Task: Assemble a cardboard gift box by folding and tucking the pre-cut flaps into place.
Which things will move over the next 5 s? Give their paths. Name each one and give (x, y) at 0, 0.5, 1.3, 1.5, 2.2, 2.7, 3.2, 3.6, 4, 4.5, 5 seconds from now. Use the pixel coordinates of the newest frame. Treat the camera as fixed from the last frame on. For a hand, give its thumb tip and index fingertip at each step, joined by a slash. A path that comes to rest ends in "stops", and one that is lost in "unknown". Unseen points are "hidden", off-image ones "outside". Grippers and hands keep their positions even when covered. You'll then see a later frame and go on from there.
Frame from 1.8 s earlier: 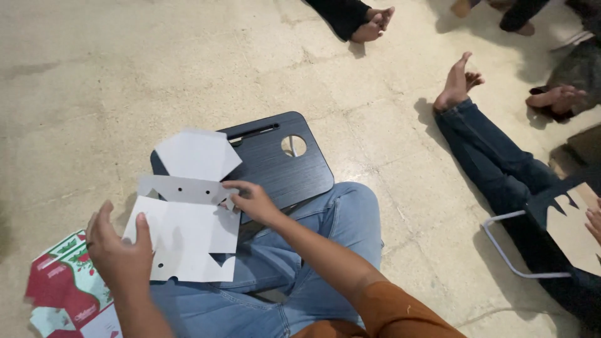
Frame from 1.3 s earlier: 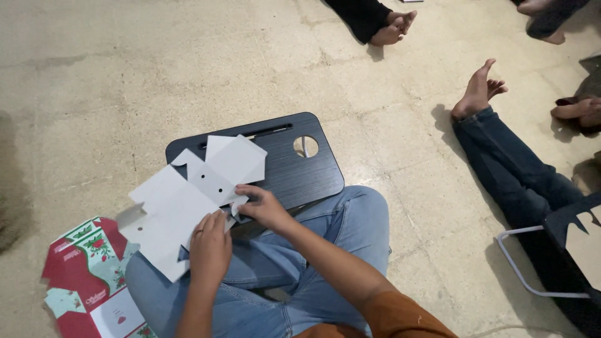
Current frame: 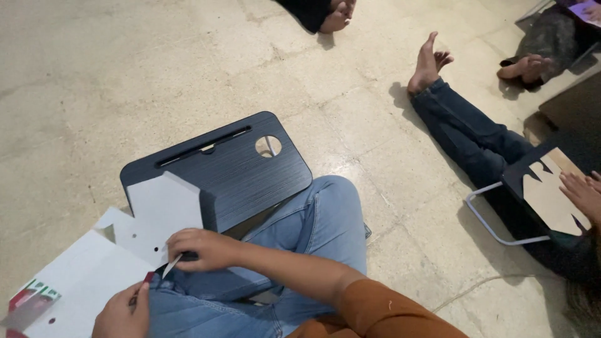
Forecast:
white die-cut cardboard gift box blank: (108, 263) (123, 236) (176, 196) (187, 185) (188, 186) (192, 191) (198, 186) stops
right hand: (176, 265)/(172, 263) (165, 262)/(149, 253) (206, 194)/(204, 185) (224, 182)/(222, 176) (223, 210)/(214, 192) (213, 204)/(210, 191) (207, 224)/(200, 206) (217, 223)/(208, 207) (215, 214)/(214, 202) (214, 216)/(216, 204) (221, 225)/(219, 198)

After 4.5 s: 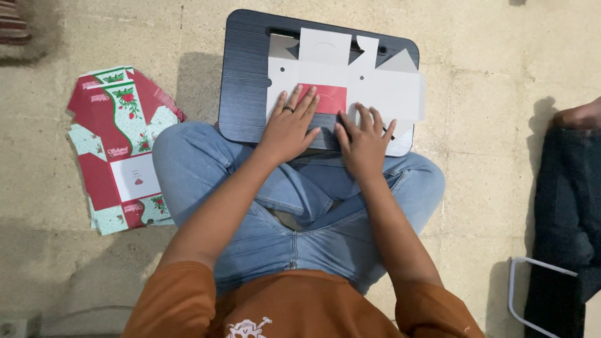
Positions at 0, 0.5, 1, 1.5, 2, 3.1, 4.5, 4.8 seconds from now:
white die-cut cardboard gift box blank: (341, 84) (341, 83) (346, 86) (344, 86) (345, 90) (337, 92) (319, 79) (320, 82)
left hand: (319, 129)/(319, 98) (319, 129)/(325, 101) (317, 130)/(323, 107) (322, 124)/(321, 111) (318, 115)/(317, 94) (278, 101)/(271, 102) (336, 156)/(341, 140) (333, 132)/(343, 102)
right hand: (336, 127)/(341, 115) (338, 140)/(351, 111) (336, 140)/(345, 114) (373, 121)/(383, 96) (351, 117)/(379, 95) (349, 121)/(379, 90) (390, 123)/(414, 102) (395, 127)/(410, 102)

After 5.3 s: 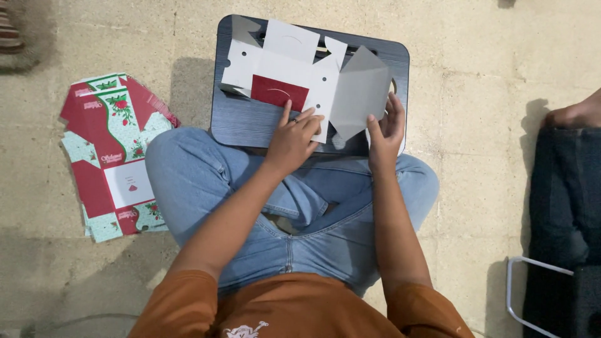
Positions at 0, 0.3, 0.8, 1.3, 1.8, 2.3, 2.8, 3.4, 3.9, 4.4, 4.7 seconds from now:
white die-cut cardboard gift box blank: (306, 83) (305, 89) (291, 90) (289, 91) (285, 90) (284, 88) (282, 87) (294, 89) (308, 90) (303, 96) (299, 104)
left hand: (317, 140)/(315, 136) (338, 153)/(327, 148) (326, 147)/(320, 137) (305, 141)/(290, 146) (312, 137)/(311, 119) (319, 114)/(324, 89) (319, 114)/(324, 89) (300, 102)/(301, 70) (312, 112)/(309, 88) (304, 122)/(303, 108) (308, 125)/(311, 102)
right hand: (370, 115)/(393, 95) (342, 118)/(353, 90) (314, 120)/(327, 95) (322, 113)/(328, 92) (321, 108)/(329, 88) (323, 111)/(334, 85) (330, 135)/(330, 115) (307, 123)/(335, 92) (359, 114)/(398, 90) (342, 109)/(365, 79) (338, 116)/(344, 100)

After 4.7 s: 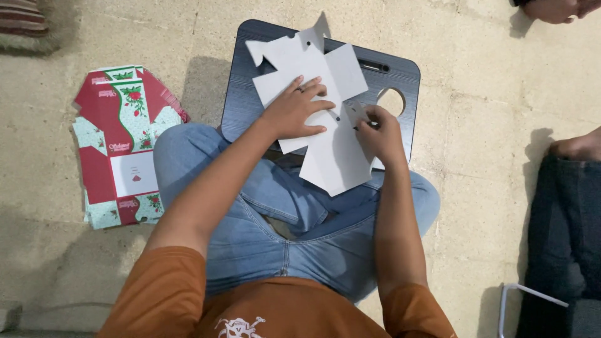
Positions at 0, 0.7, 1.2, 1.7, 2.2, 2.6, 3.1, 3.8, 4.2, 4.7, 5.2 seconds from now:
white die-cut cardboard gift box blank: (319, 108) (317, 98) (312, 100) (314, 100) (314, 102) (313, 102) (324, 126) (317, 129) stops
left hand: (326, 129)/(331, 107) (328, 118)/(336, 106) (327, 118)/(336, 109) (328, 116)/(337, 107) (327, 117)/(336, 107) (326, 116)/(336, 108) (329, 134)/(337, 124) (331, 115)/(337, 103) (331, 116)/(340, 100) stops
right hand: (355, 123)/(363, 109) (320, 134)/(334, 111) (319, 134)/(342, 107) (338, 138)/(343, 125) (336, 122)/(341, 109) (340, 145)/(341, 133) (356, 113)/(372, 95) (350, 110)/(351, 93) (348, 118)/(348, 102) (357, 149)/(345, 137) (360, 112)/(352, 94)

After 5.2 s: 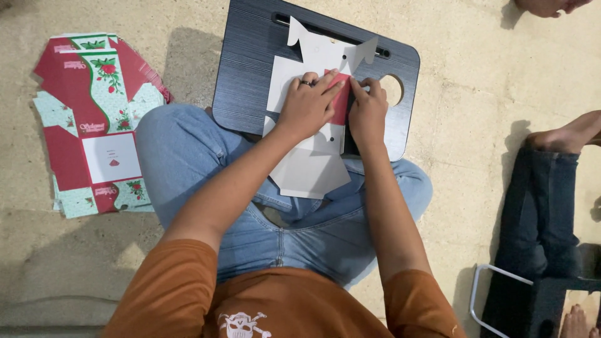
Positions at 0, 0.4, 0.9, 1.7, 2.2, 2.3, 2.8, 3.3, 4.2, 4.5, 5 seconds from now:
white die-cut cardboard gift box blank: (314, 115) (314, 115) (316, 117) (311, 129) (309, 130) (310, 130) (309, 131) (309, 131) (307, 136) (308, 126) (319, 119)
left hand: (331, 103)/(342, 85) (330, 104)/(342, 84) (336, 98)/(344, 74) (324, 112)/(334, 99) (327, 98)/(341, 76) (329, 100)/(341, 79) (330, 99)/(341, 78) (330, 99)/(341, 79) (335, 99)/(346, 91) (309, 97)/(321, 87) (260, 142)/(252, 98)
right hand: (359, 99)/(352, 80) (358, 123)/(347, 100) (343, 130)/(363, 102) (365, 97)/(364, 81) (347, 95)/(341, 74) (349, 92)/(345, 70) (351, 93)/(344, 73) (356, 99)/(348, 76) (355, 104)/(344, 88) (361, 106)/(357, 88) (380, 111)/(379, 115)

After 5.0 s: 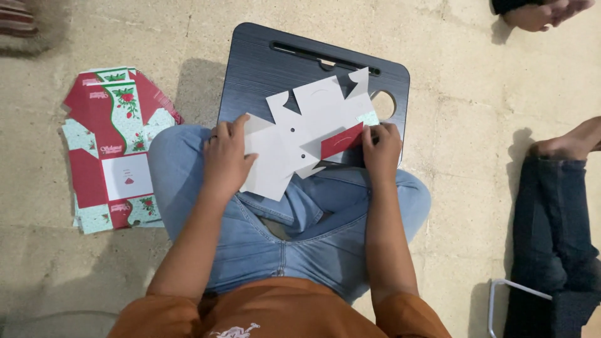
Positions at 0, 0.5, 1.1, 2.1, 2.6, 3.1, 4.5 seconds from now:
white die-cut cardboard gift box blank: (308, 134) (293, 107) (325, 73) (302, 98) (291, 92) (280, 93) (278, 105)
left hand: (253, 156)/(244, 117) (230, 66)/(258, 46) (292, 118)/(266, 90) (305, 111)/(308, 101) (309, 129)/(318, 116) (336, 137)/(337, 132) (321, 129)/(332, 113)
right hand: (367, 125)/(367, 129) (359, 117)/(378, 95) (351, 130)/(350, 115) (350, 132)/(361, 100) (346, 133)/(345, 117) (348, 123)/(342, 106) (339, 132)/(351, 116)

